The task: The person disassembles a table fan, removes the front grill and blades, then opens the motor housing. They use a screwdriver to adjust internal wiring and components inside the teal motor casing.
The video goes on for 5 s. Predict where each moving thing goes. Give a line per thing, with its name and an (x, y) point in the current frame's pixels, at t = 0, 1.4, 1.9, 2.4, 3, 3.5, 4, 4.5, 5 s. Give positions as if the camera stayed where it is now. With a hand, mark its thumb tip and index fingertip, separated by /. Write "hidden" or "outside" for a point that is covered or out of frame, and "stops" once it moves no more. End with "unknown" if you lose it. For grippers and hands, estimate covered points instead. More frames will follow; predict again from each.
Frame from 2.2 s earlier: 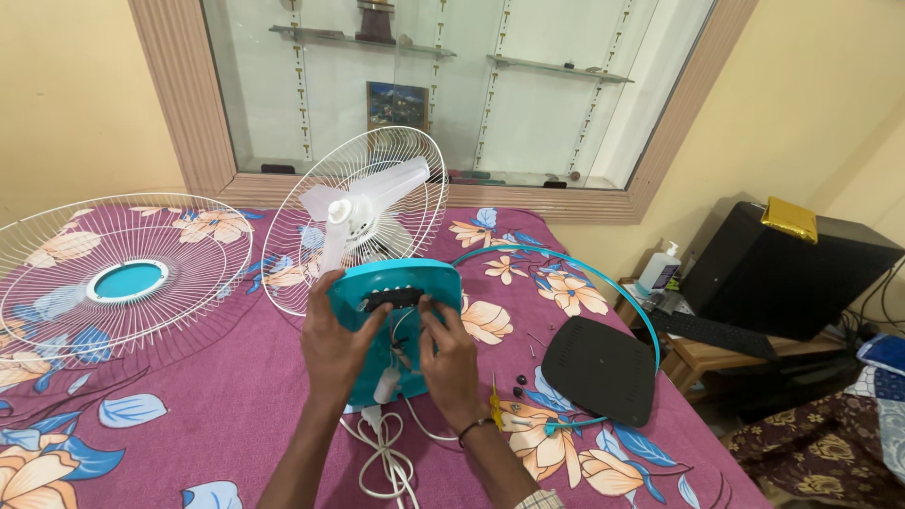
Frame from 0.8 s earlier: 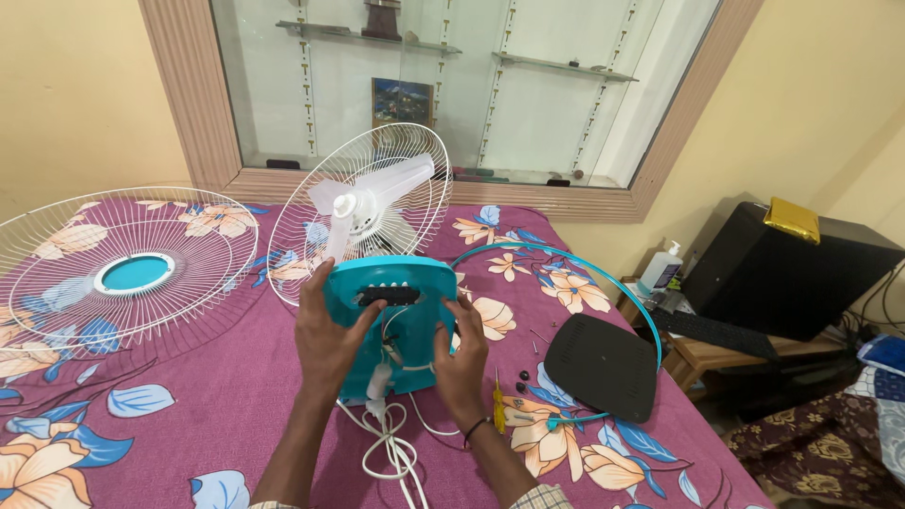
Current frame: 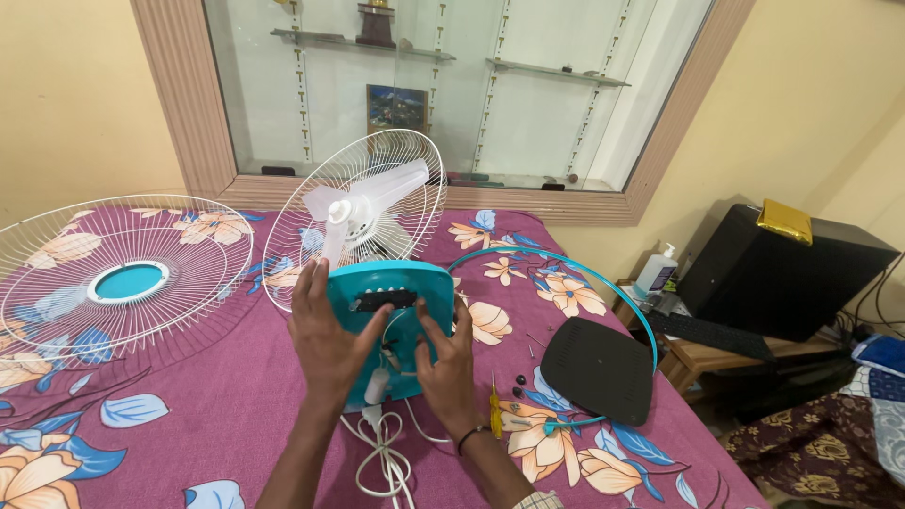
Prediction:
small metal screw: hidden hidden hidden hidden hidden hidden hidden (503, 370) (430, 307)
left hand: (388, 309)/(321, 260) (391, 301)/(314, 271) stops
right hand: (421, 340)/(418, 299) (470, 339)/(469, 311) (528, 378)/(522, 361) (528, 404)/(524, 393) (525, 399)/(522, 398) (516, 402)/(512, 399) (508, 406)/(507, 401) (503, 367)/(509, 373) (435, 311)/(432, 305)

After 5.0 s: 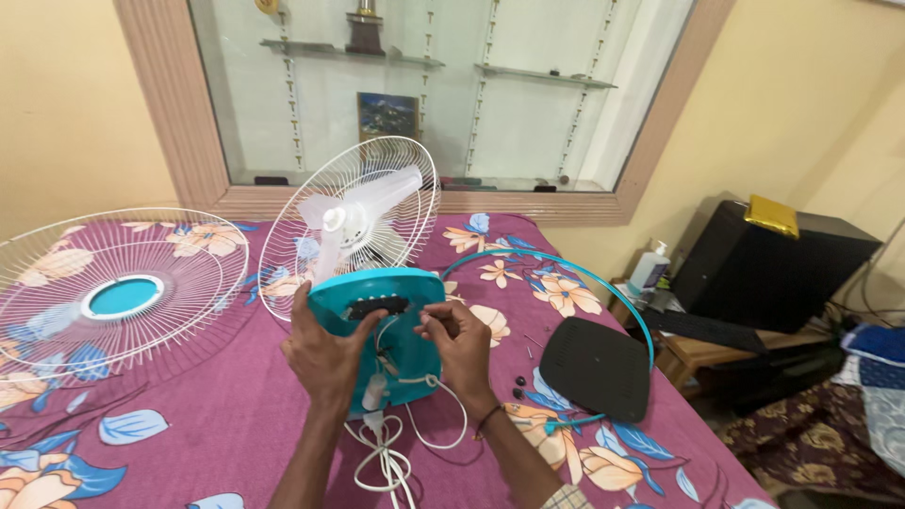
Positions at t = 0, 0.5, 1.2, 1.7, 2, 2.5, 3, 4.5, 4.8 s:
right hand: (427, 317)/(425, 311) (424, 311)/(423, 306) (419, 315)/(418, 307) (421, 313)/(418, 306) (413, 315)/(418, 309) (412, 310)/(416, 310) (412, 312)/(423, 314) (410, 308)/(418, 315) (419, 313)/(417, 304)

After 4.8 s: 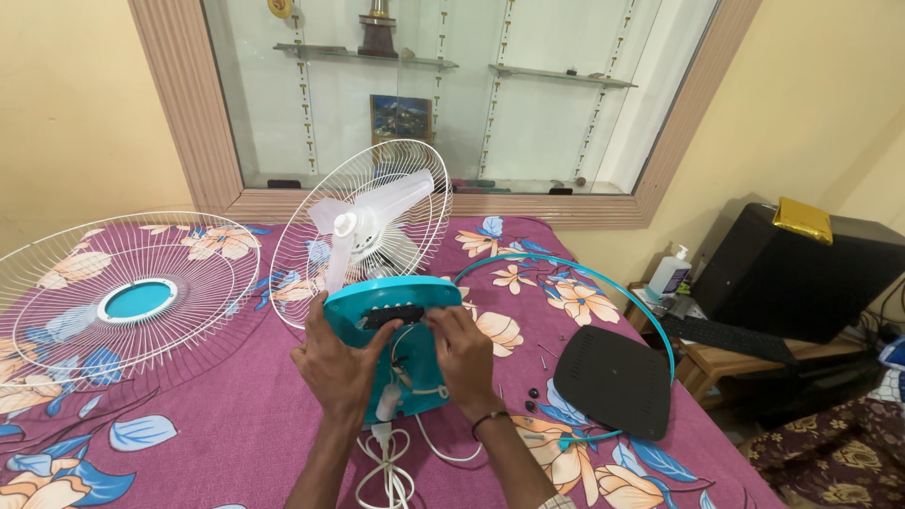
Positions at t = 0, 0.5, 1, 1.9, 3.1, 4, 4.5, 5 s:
right hand: (432, 322)/(430, 314) (423, 320)/(432, 326) (433, 327)/(427, 314) (432, 326)/(427, 314) (490, 355)/(496, 359) (549, 423)/(545, 410) (543, 420)/(548, 418) (515, 381)/(512, 379)

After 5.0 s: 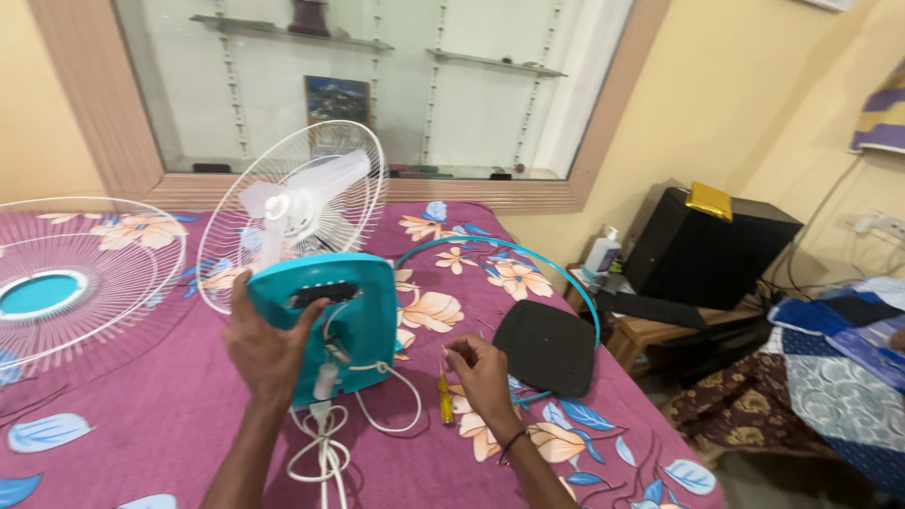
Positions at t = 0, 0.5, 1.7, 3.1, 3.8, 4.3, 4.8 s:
small metal screw: (444, 349) (348, 329) (295, 305) hidden hidden hidden hidden
left hand: (327, 303)/(246, 274) (313, 304)/(251, 271) (305, 312)/(251, 273) stops
right hand: (447, 351)/(444, 349) (353, 335)/(351, 330) (299, 312)/(298, 303) (286, 312)/(298, 319) (286, 312)/(294, 305) (277, 316)/(298, 307) (300, 324)/(288, 311)

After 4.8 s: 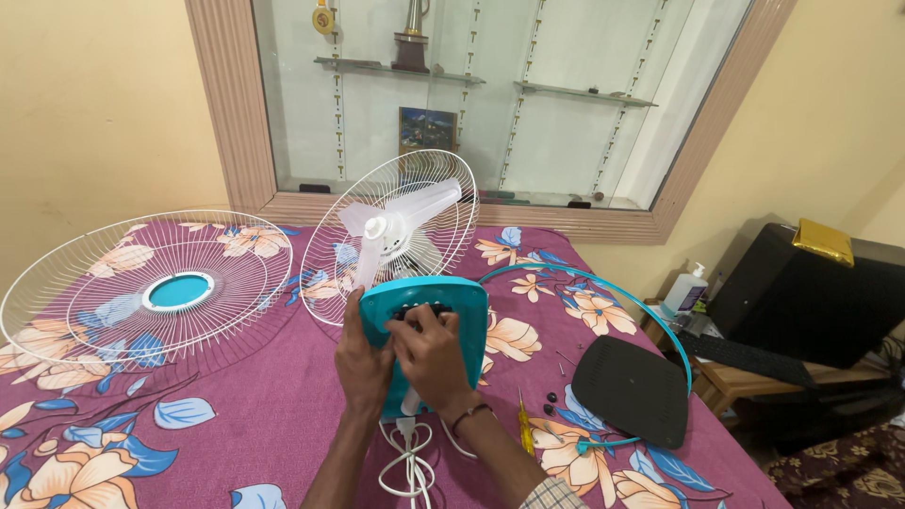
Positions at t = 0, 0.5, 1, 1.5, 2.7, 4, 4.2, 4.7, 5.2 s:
white cylindrical capacitor: (410, 403) (410, 403) (410, 403) (410, 403) (410, 403) (425, 399) (420, 398) (403, 370) (423, 388)
white power cord: (410, 458) (410, 458) (410, 458) (410, 458) (410, 458) (418, 471) stops
left hand: (396, 328)/(357, 288) (398, 328)/(358, 288) (401, 328)/(356, 288) (393, 326)/(356, 287) (409, 326)/(352, 291) (435, 409)/(398, 357) (424, 402)/(398, 357) (408, 376)/(400, 359) (432, 399)/(424, 373)
right hand: (396, 339)/(388, 325) (387, 331)/(392, 326) (400, 338)/(394, 322) (385, 327)/(395, 330) (418, 335)/(423, 331) (470, 378)/(472, 379) (467, 380)/(470, 381) (450, 391)/(451, 380) (449, 378)/(450, 375)

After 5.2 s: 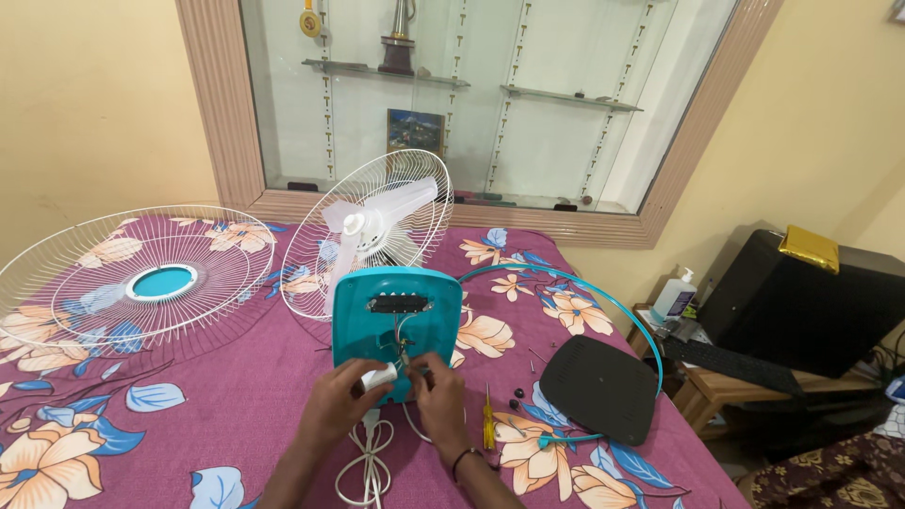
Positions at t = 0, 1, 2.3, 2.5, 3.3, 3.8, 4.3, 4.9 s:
white cylindrical capacitor: (379, 378) (383, 332) (371, 338) (371, 335) (379, 336) stops
left hand: (390, 390)/(384, 365) (383, 341)/(375, 324) (367, 343)/(367, 326) (366, 343)/(367, 323) (370, 356)/(370, 326) (375, 349)/(376, 322) stops
right hand: (408, 370)/(410, 367) (411, 361)/(417, 346) (388, 353)/(381, 328) (394, 352)/(384, 325) (396, 346)/(393, 324) (403, 349)/(395, 326) (404, 348)/(396, 326) (398, 366)/(402, 346)

